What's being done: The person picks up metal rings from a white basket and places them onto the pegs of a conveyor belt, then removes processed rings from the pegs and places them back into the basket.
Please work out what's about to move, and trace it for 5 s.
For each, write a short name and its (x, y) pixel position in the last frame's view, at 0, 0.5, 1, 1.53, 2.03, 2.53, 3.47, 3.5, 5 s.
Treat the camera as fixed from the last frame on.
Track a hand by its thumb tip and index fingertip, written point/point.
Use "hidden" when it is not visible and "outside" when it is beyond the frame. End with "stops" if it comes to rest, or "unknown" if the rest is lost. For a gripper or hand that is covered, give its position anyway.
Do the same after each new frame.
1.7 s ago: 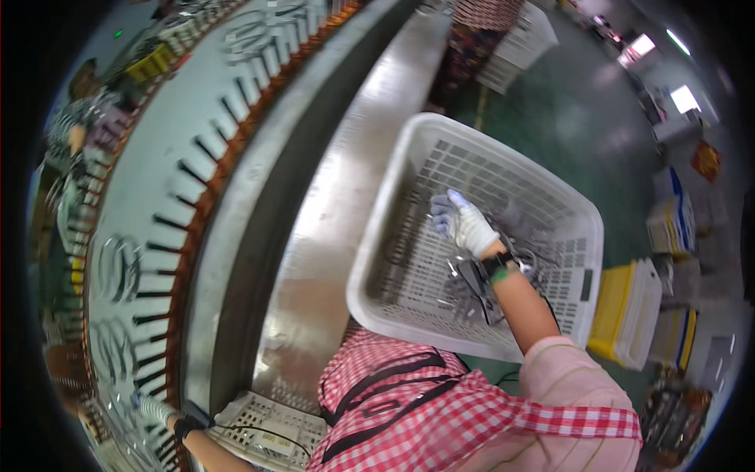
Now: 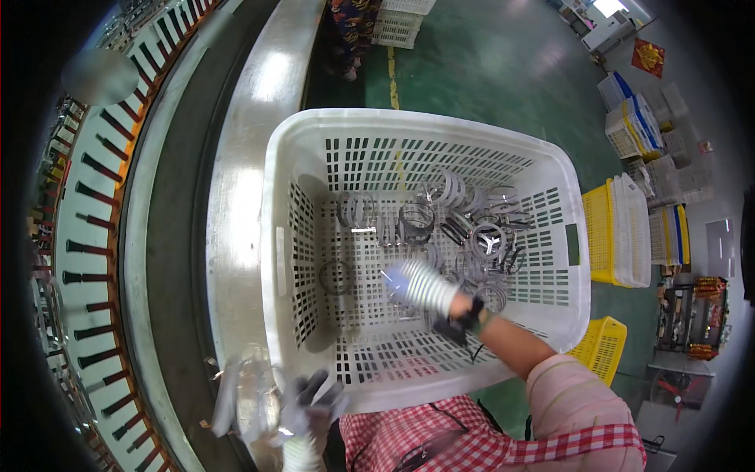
silver three-ring metal frame: (248, 396) outside outside outside outside outside hidden hidden hidden
silver three-ring metal frame: hidden (469, 209) (462, 198) (328, 220) (373, 177) (249, 282) (197, 326) (184, 348) hidden
left hand: (301, 402)/(306, 382) outside outside outside outside outside/(244, 458) (281, 374)/(273, 367) (259, 383)/(250, 376) (374, 269)/(362, 234)
right hand: (400, 285)/(393, 277) (472, 209)/(475, 208) (487, 187)/(483, 187) (379, 200)/(377, 210) (408, 148)/(411, 159) (308, 246)/(307, 247) (282, 283)/(229, 254) (285, 280)/(224, 237) (416, 227)/(413, 231)

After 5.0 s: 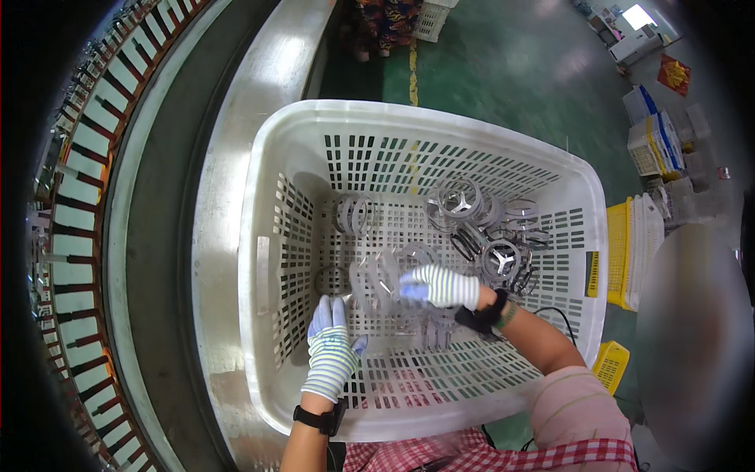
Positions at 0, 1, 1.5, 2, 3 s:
silver three-ring metal frame: hidden (402, 225) (409, 272) (137, 280) hidden
left hand: (354, 338)/(340, 303) (130, 434)/(123, 431) (316, 355)/(276, 327) (208, 273)/(203, 262) (113, 406)/(108, 406)
right hand: (404, 293)/(401, 290) (420, 205)/(417, 206) (415, 277)/(421, 266) (456, 316)/(448, 285) (451, 194)/(455, 184)

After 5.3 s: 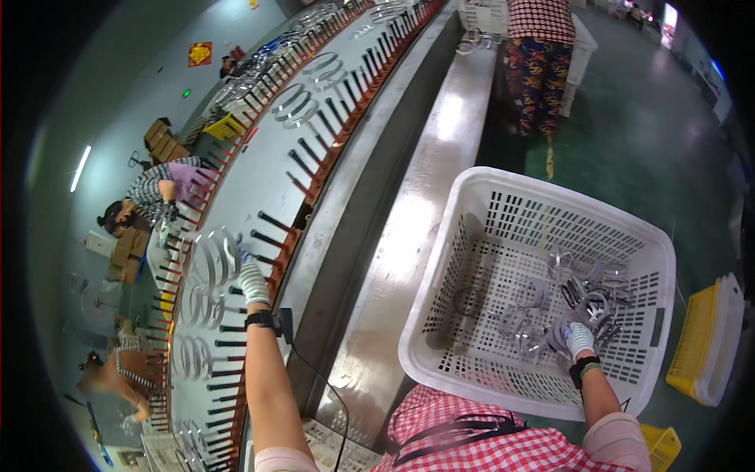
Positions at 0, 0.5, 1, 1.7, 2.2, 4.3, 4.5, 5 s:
silver three-ring metal frame: (215, 257) (147, 298) (207, 302) hidden hidden hidden hidden hidden
silver three-ring metal frame: (559, 339) (542, 300) (553, 294) (385, 368) (281, 329) (177, 407) (177, 407) hidden
silver three-ring metal frame: hidden hidden hidden (538, 306) (555, 343) (130, 308) (175, 283) (191, 312)
small metal ring frame with stem: hidden hidden hidden hidden hidden (394, 286) (390, 291) (382, 274)
left hand: (236, 263)/(230, 251) (222, 276)/(218, 272) (331, 300)/(323, 279) (375, 413)/(375, 405) (327, 339)/(324, 327) (173, 298)/(167, 290) (205, 269)/(213, 263) (230, 327)/(218, 314)
right hand: (562, 330)/(567, 328) (569, 318)/(573, 319) (540, 323)/(543, 323) (539, 310)/(541, 307) (560, 318)/(561, 320) (400, 286)/(403, 287) (389, 283)/(397, 280) (511, 269)/(511, 275)

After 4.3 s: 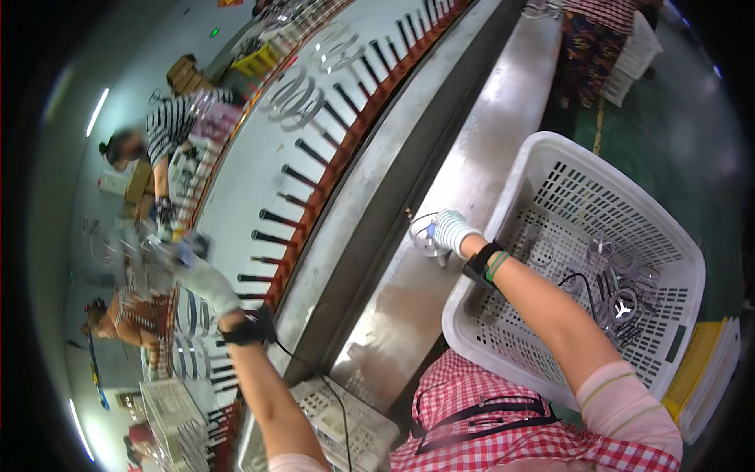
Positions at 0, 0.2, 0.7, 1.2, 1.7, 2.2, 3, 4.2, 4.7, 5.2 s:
silver three-ring metal frame: (142, 254) (190, 224) (206, 254) hidden hidden hidden hidden hidden hidden hidden
small metal ring frame with stem: (429, 236) (424, 241) (431, 210) stops
silver three-ring metal frame: (548, 267) (548, 267) (548, 267) (517, 296) (482, 309) (321, 221) (222, 215) (222, 215) hidden hidden
silver three-ring metal frame: (584, 234) (584, 234) (584, 234) (584, 234) (557, 249) (555, 274) (509, 207) (367, 122) (277, 112) hidden
left hand: (188, 240)/(182, 231) (224, 208)/(233, 202) (247, 269)/(235, 255) (494, 300)/(495, 287) (442, 328)/(443, 325) (373, 251)/(373, 242) (392, 252)/(379, 225) (413, 186)/(422, 184) (281, 129)/(279, 124) (267, 165)/(265, 160)
right hand: (429, 236)/(432, 238) (417, 232)/(426, 230) (543, 237)/(542, 243) (511, 302)/(512, 310) (530, 270)/(533, 265) (568, 280)/(568, 280) (544, 225)/(531, 232) (570, 235)/(605, 185) (621, 304)/(633, 294) (601, 316)/(604, 320)

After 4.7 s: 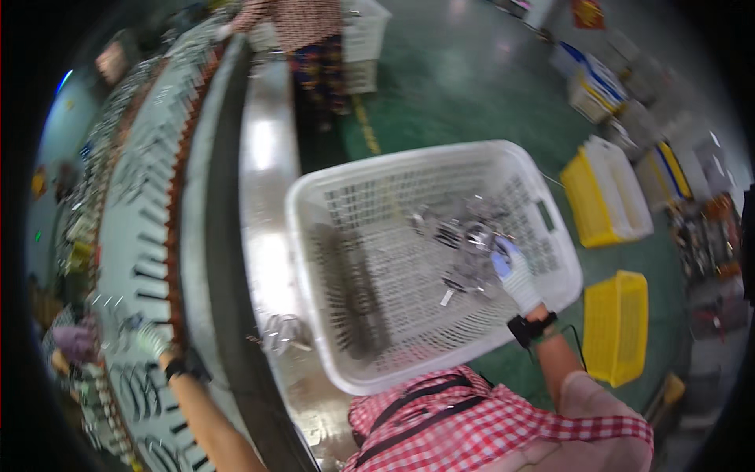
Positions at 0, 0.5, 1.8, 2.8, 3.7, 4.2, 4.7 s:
silver three-ring metal frame: hidden (477, 265) (398, 315) (149, 339) outside stops
silver three-ring metal frame: hidden hidden (448, 213) (477, 220) (321, 335) (303, 358) (305, 357)
left hand: (131, 336)/(127, 332) (145, 377)/(141, 373) (400, 362)/(401, 358) (172, 339)/(162, 333) (347, 378)/(323, 360) (320, 394)/(310, 384) (323, 396)/(306, 388)
right hand: (490, 258)/(493, 241) (486, 268)/(492, 267) (447, 226)/(446, 231) (506, 216)/(500, 211) (360, 306)/(347, 303) (348, 353)/(319, 330) (347, 340)/(326, 318)

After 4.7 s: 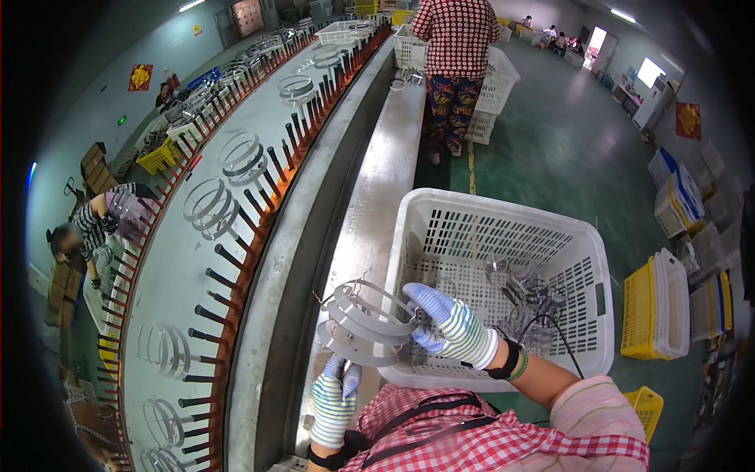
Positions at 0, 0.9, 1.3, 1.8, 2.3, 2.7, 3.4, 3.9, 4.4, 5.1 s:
silver three-ring metal frame: (366, 323) (331, 314) (231, 212) (147, 235) hidden hidden hidden hidden hidden hidden
silver three-ring metal frame: hidden hidden hidden (485, 271) (488, 279) (506, 287) (453, 309) (324, 325) (196, 195) (121, 274)
silver three-ring metal frame: hidden hidden hidden hidden hidden hidden hidden (444, 343) (444, 343) (426, 355)
left hand: (354, 370)/(344, 355) (342, 356)/(330, 339) (261, 230)/(262, 226) (176, 248)/(170, 240) (108, 302)/(106, 297) (111, 342)/(108, 339) (362, 394)/(345, 371) (371, 361)/(369, 337) (217, 219)/(212, 209) (119, 298)/(117, 295)
right hand: (415, 323)/(414, 292) (393, 342)/(394, 285) (473, 309)/(479, 274) (490, 324)/(493, 328) (469, 292)/(479, 280) (502, 277)/(504, 276) (501, 291)/(480, 295) (375, 354)/(358, 347) (488, 306)/(486, 305) (415, 355)/(417, 356)

